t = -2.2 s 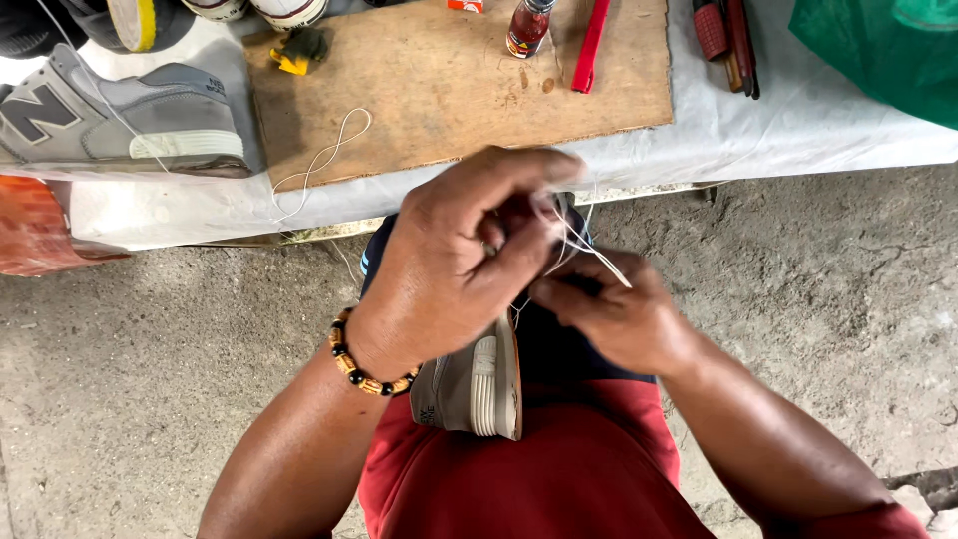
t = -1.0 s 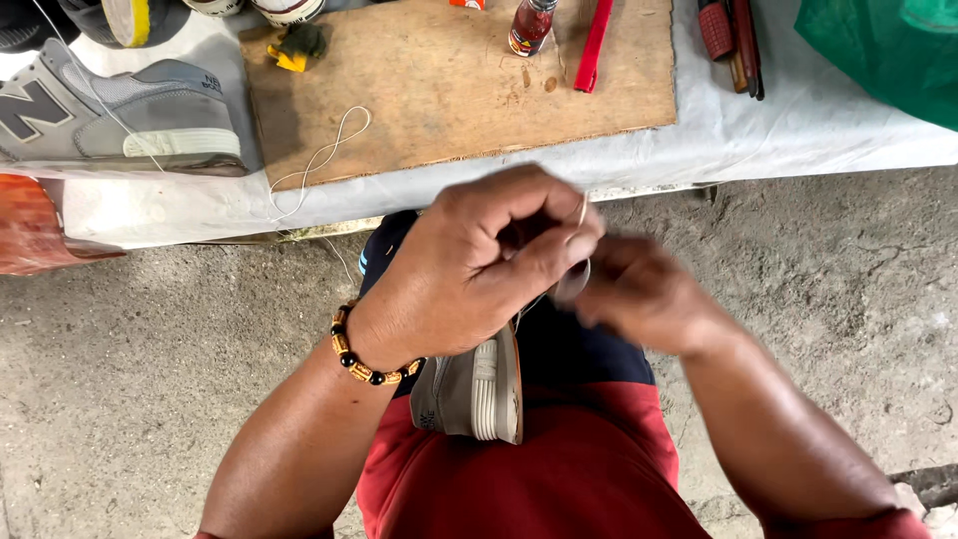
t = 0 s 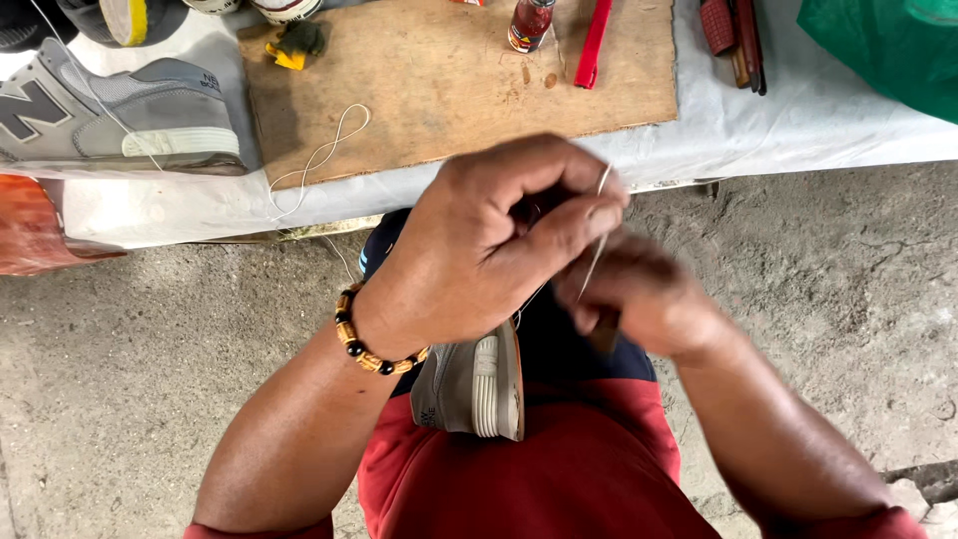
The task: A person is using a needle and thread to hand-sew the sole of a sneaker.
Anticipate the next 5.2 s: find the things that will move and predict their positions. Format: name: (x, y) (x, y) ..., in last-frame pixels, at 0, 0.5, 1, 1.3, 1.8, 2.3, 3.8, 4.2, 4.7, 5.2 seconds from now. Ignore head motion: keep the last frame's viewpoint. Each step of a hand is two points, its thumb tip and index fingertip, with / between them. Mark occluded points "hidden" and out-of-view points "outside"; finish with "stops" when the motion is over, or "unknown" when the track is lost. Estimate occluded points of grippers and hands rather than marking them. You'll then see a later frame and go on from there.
grey New Balance sneaker: (473, 356) (473, 356) (473, 356) (473, 356) (471, 321) (468, 320) (455, 336) (443, 336) (455, 334) (446, 321)
stitching awl: (602, 322) (584, 315) (568, 308) (552, 317) (527, 330) (527, 334) (566, 260) (548, 283) (562, 255) (553, 355)
white sewing thread: (596, 255) (550, 273) (535, 305) (552, 316) (525, 289) (525, 289) (535, 279) (541, 273) (527, 264) (527, 264)
left hand: (612, 208)/(609, 209) (400, 324)/(405, 350) (416, 361)/(379, 390) (400, 341)/(400, 349) (400, 355)/(378, 361) (359, 332)/(341, 354) (461, 374)/(471, 337) (461, 373)/(467, 337) (466, 370)/(468, 353) (453, 372)/(456, 357)
right hand: (567, 276)/(586, 315) (606, 234)/(599, 190) (559, 311)/(581, 357) (586, 321)/(559, 305) (486, 372)/(524, 352) (490, 372)/(528, 367) (551, 277)/(558, 274) (548, 304)/(525, 228) (572, 269)/(557, 249) (568, 367)/(530, 337)

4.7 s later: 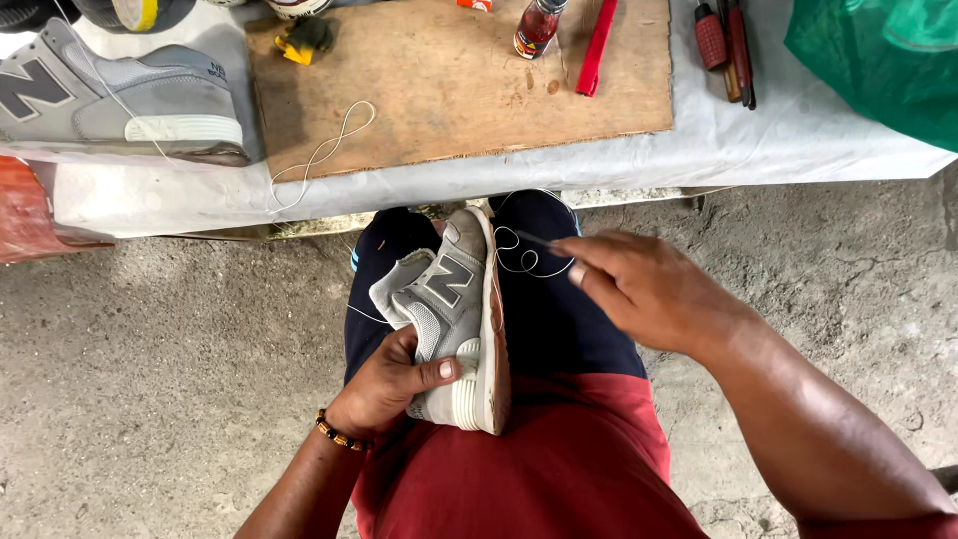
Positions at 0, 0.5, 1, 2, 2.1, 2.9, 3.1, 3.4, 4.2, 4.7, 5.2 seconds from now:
grey New Balance sneaker: (458, 320) (450, 316) (445, 315) (457, 311) (461, 311) (459, 310) (461, 309) (457, 305) (477, 312) stops
stitching awl: (560, 250) (551, 348) (549, 358) (564, 347) (568, 348) (547, 351) (536, 348) (528, 340) (576, 320) (575, 318) (553, 335)
left hand: (461, 363)/(463, 346) (448, 365)/(451, 350) (428, 373)/(439, 349) (462, 377)/(470, 338) (469, 373)/(474, 345) (481, 379)/(467, 371) (481, 378)/(450, 376) (474, 370)/(475, 353) (444, 346)/(446, 347) (378, 349)/(388, 351) (496, 347)/(502, 333)
right hand: (571, 263)/(555, 245) (566, 359)/(528, 330) (566, 368)/(528, 346) (582, 363)/(539, 338) (586, 360)/(543, 339) (558, 358)/(521, 349) (547, 354)/(507, 346) (529, 348)/(495, 339) (571, 334)/(548, 321) (570, 331)/(547, 312) (536, 354)/(541, 351)

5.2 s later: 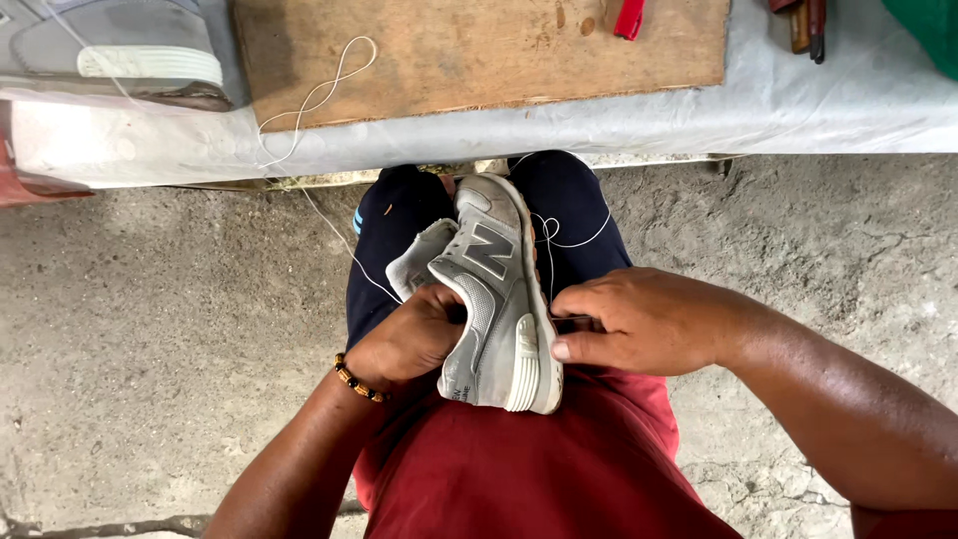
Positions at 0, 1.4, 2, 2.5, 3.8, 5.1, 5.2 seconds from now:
stitching awl: (575, 323) (576, 322) (577, 309) (570, 327) hidden (637, 277) (689, 217)
white sewing thread: (549, 234) (545, 241) (545, 246) (535, 304) (609, 208) (563, 215) (577, 227)
left hand: (512, 332)/(518, 318) (394, 316)/(377, 337) (392, 315)/(375, 337) (391, 318)/(376, 340) (543, 245)/(544, 245) (520, 180)/(515, 125) (519, 226)/(531, 193)
right hand: (556, 346)/(559, 338) (579, 335)/(555, 323) (581, 308)/(561, 300) (578, 320)/(552, 322) (714, 267)/(657, 201) (607, 247)/(590, 241) (641, 241)/(619, 235)

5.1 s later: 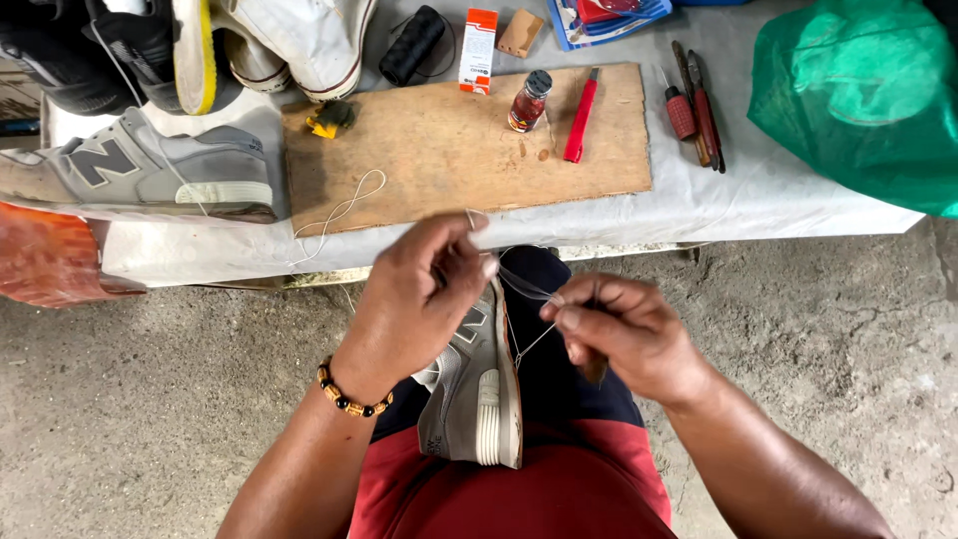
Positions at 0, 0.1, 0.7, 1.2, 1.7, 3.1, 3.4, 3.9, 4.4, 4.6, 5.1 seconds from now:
stitching awl: (590, 337) (616, 287) (551, 343) (639, 245) hidden (609, 317) (607, 345) (603, 412) (547, 372) (545, 370) (533, 375)
white sewing thread: (530, 292) (542, 301) (527, 318) (563, 294) (538, 276) (525, 298) (521, 318) (528, 304) stops
left hand: (491, 265)/(485, 229) (496, 301)/(505, 277) (544, 229)/(547, 219) (538, 332)/(544, 334) (505, 279)/(507, 275) (431, 402)/(437, 389) (405, 387)/(402, 389) (423, 390)/(415, 398) (430, 399)/(443, 411) (430, 399)/(433, 417) (432, 395)/(422, 385)
right hand: (564, 314)/(551, 311) (584, 306)/(569, 303) (521, 357)/(521, 363) (583, 262)/(590, 255) (562, 292)/(557, 270) (594, 322)/(598, 305) (541, 363)/(519, 350) (607, 368)/(609, 392) (521, 381)/(524, 358) (509, 402)/(554, 398) (495, 403)/(529, 394)

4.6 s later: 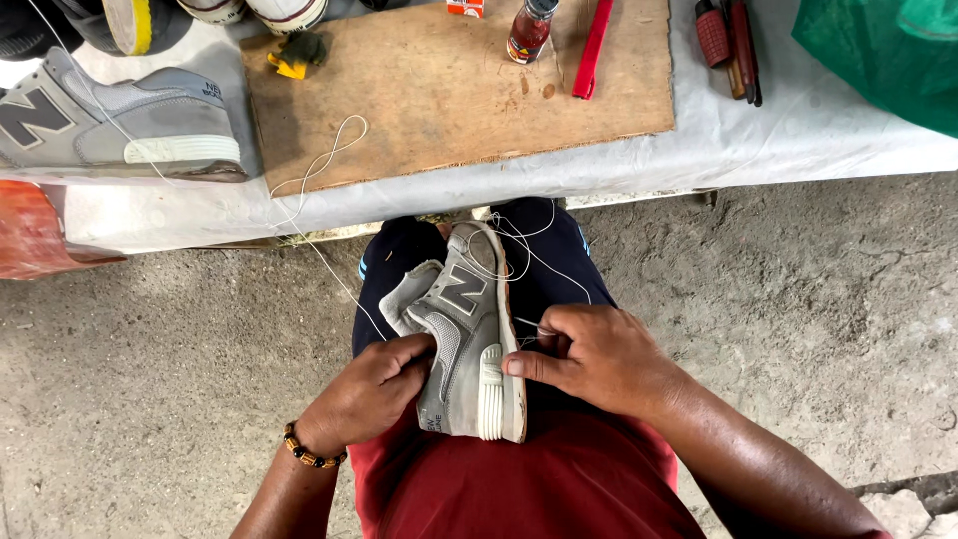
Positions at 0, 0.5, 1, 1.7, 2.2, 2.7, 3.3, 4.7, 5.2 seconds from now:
grey New Balance sneaker: (472, 331) (463, 329) (462, 329) (462, 327) (469, 329) (469, 331) (451, 332) (460, 332) (460, 328)
stitching awl: (545, 329) (532, 336) (525, 345) (596, 277) (555, 262) (564, 251) (555, 367) (568, 373) (554, 372)
left hand: (423, 363)/(427, 380) (426, 357)/(415, 347) (404, 344)/(380, 353) (356, 316)/(342, 311) (478, 372)/(445, 374) (476, 377)/(486, 344) (449, 383)/(457, 362) (477, 396)/(489, 369) (483, 391)/(486, 370)
right hand: (506, 365)/(555, 358) (490, 367)/(528, 355) (491, 367)/(532, 369) (546, 286)/(551, 277) (534, 267)/(522, 253) (563, 270)/(549, 244) (566, 380)/(531, 350) (578, 382)/(541, 370) (554, 379)/(516, 370)

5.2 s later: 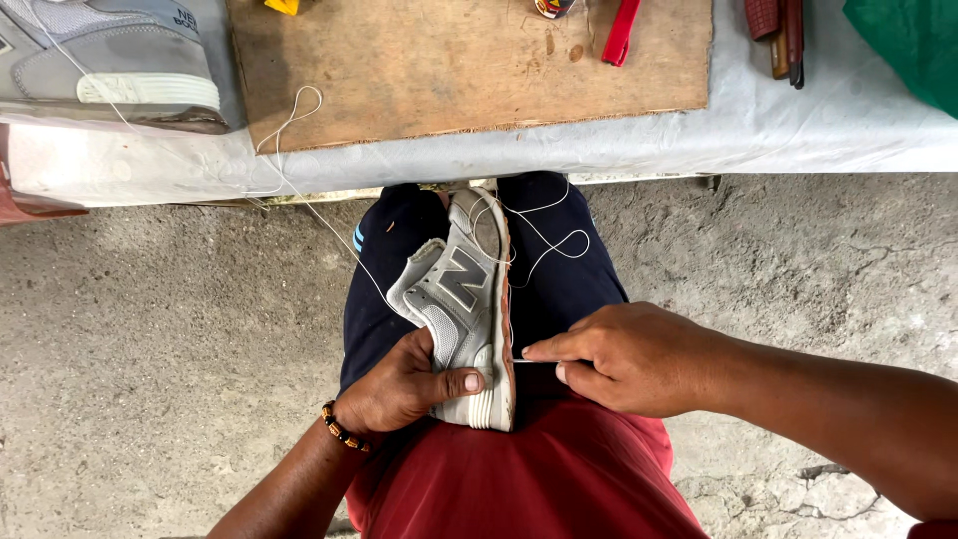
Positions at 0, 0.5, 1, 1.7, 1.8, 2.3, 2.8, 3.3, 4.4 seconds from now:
grey New Balance sneaker: (465, 310) (461, 309) (487, 308) (487, 308) (487, 308) (497, 309) stops
stitching awl: (566, 362) (550, 357) (588, 316) (597, 309) (591, 312) (600, 315) (602, 317) (595, 322) (578, 340)
white sewing thread: (548, 249) (548, 249) (564, 242) (559, 241) (561, 244) (569, 242) (566, 244) stops
left hand: (488, 378)/(491, 355) (484, 371)/(485, 350) (395, 300)/(395, 327) (310, 287)/(300, 267) (327, 289)/(322, 234) (445, 325)/(461, 331) (449, 332)/(450, 327) (433, 336)/(457, 333) (491, 350)/(500, 352)
right hand: (567, 370)/(524, 357) (536, 366)/(502, 357) (582, 333)/(557, 322) (583, 325)/(569, 313) (582, 327)/(569, 317) (589, 328)/(576, 319) (591, 333)/(576, 321) (586, 333)/(565, 319) (550, 375)/(596, 351)

